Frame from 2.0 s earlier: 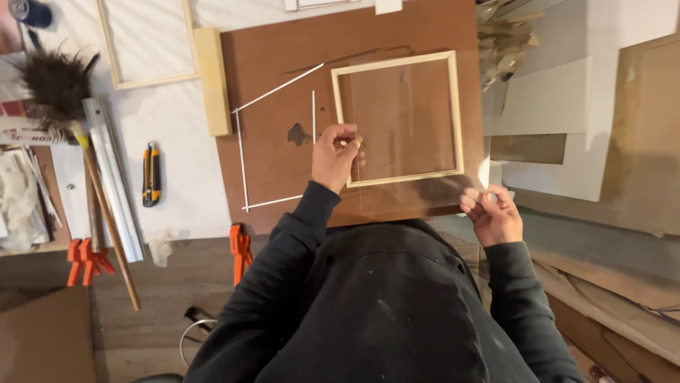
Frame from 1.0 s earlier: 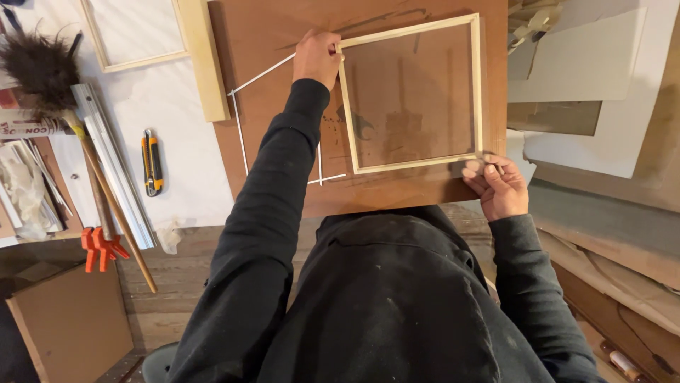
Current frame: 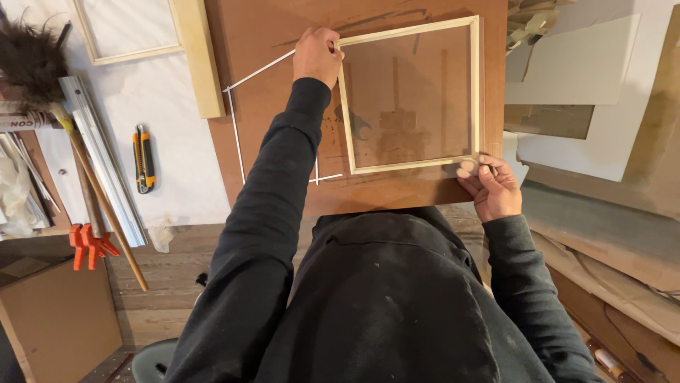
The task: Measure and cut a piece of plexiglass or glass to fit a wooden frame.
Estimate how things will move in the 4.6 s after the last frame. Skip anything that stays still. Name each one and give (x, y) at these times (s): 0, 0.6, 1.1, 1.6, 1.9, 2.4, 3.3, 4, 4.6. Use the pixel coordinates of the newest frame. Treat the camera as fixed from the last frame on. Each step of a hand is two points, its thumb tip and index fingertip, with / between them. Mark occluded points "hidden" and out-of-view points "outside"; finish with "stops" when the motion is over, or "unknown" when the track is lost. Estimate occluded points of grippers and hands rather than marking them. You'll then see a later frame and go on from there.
left hand: (338, 52)/(335, 41) (338, 52)/(336, 40) (336, 49)/(334, 40) (338, 55)/(327, 35) (348, 121)/(340, 96) (351, 151)/(343, 132) (349, 151)/(343, 134) (350, 151)/(341, 134) (351, 189)/(341, 179)
right hand: (484, 169)/(485, 160) (483, 167)/(484, 158) (480, 168)/(484, 154) (475, 175)/(483, 147) (474, 175)/(485, 146) (474, 174)/(486, 144) (473, 178)/(484, 146) (475, 179)/(486, 146) (481, 202)/(477, 213)

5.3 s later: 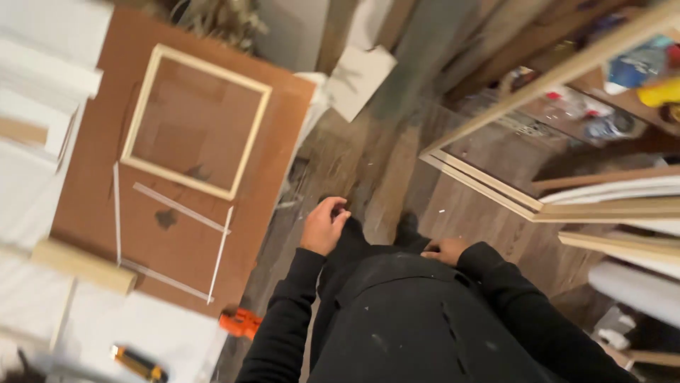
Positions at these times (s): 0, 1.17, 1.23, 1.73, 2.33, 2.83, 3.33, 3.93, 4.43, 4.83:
glass cutter with brass neck: hidden hidden hidden hidden (541, 170) (508, 202) (413, 193) (319, 172) (301, 145) (243, 75)
clear plastic tool sleeve: hidden hidden hidden hidden (537, 166) (507, 205) (414, 203) (315, 183) (285, 160) (184, 201)
left hand: (346, 213)/(342, 202) (472, 217)/(469, 199) (466, 211)/(462, 193) (423, 175)/(421, 157) (501, 122)/(510, 128) (466, 200)/(462, 191) (406, 221)/(387, 212) (326, 210)/(295, 199) (288, 182)/(265, 181) (229, 226)/(210, 229)

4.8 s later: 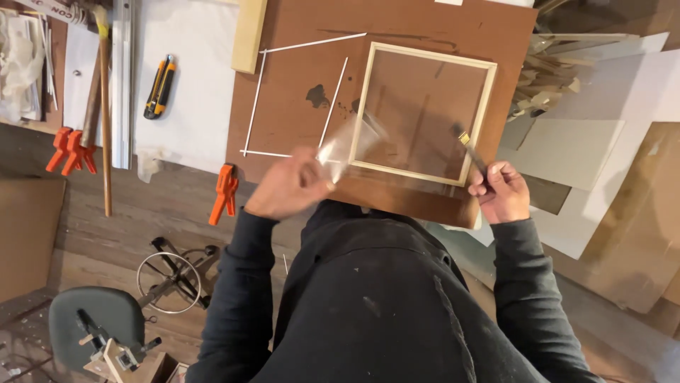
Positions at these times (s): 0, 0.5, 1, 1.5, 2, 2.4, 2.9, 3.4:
glass cutter with brass neck: (473, 156) (373, 165) (298, 125) (217, 113) (222, 96) hidden hidden hidden
clear plastic tool sleeve: (348, 147) (203, 80) (192, 81) (192, 81) (192, 81) hidden hidden hidden
left hand: (329, 190)/(321, 162) (218, 110)/(191, 99) (295, 134)/(289, 127) (221, 123)/(214, 119) (246, 116)/(238, 105) (351, 254)/(367, 245) outside (361, 363)/(363, 358)
right hand: (493, 169)/(488, 170) (361, 188)/(364, 180) (292, 162)/(304, 150) (312, 186)/(317, 180) (331, 220)/(338, 212) (323, 316)/(332, 306) outside outside

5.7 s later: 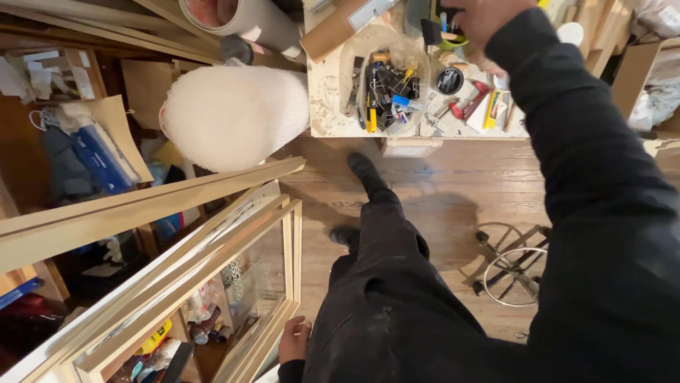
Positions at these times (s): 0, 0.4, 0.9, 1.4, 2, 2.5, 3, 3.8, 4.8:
blue marker pen: hidden hidden (330, 308) outside outside outside outside outside outside
left hand: (309, 325)/(302, 319) (312, 324)/(305, 318) (324, 333)/(321, 320) outside outside outside outside outside outside
right hand: (459, 43)/(453, 22) outside (317, 276)/(318, 272) outside outside outside outside outside outside

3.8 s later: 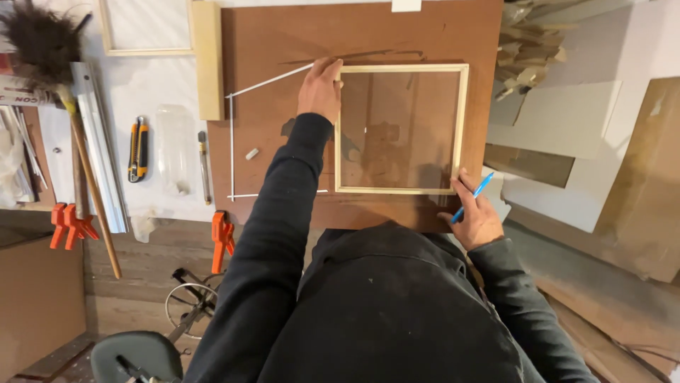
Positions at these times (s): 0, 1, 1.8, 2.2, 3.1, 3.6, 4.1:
blue marker pen: (472, 198) (517, 73) (497, 63) (497, 62) (496, 61) (483, 62) (506, 81)
left hand: (336, 82)/(340, 63) (438, 163)/(449, 118) (423, 135)/(439, 108) (422, 140)/(439, 107) (422, 139)/(440, 107) (423, 138)/(440, 106) (424, 147)/(440, 104)
right hand: (440, 217)/(454, 179) (498, 66)/(494, 62) (478, 59)/(477, 65) (479, 58)/(475, 62) (480, 55)/(471, 63) (480, 55)/(470, 67) (488, 75)/(482, 80)

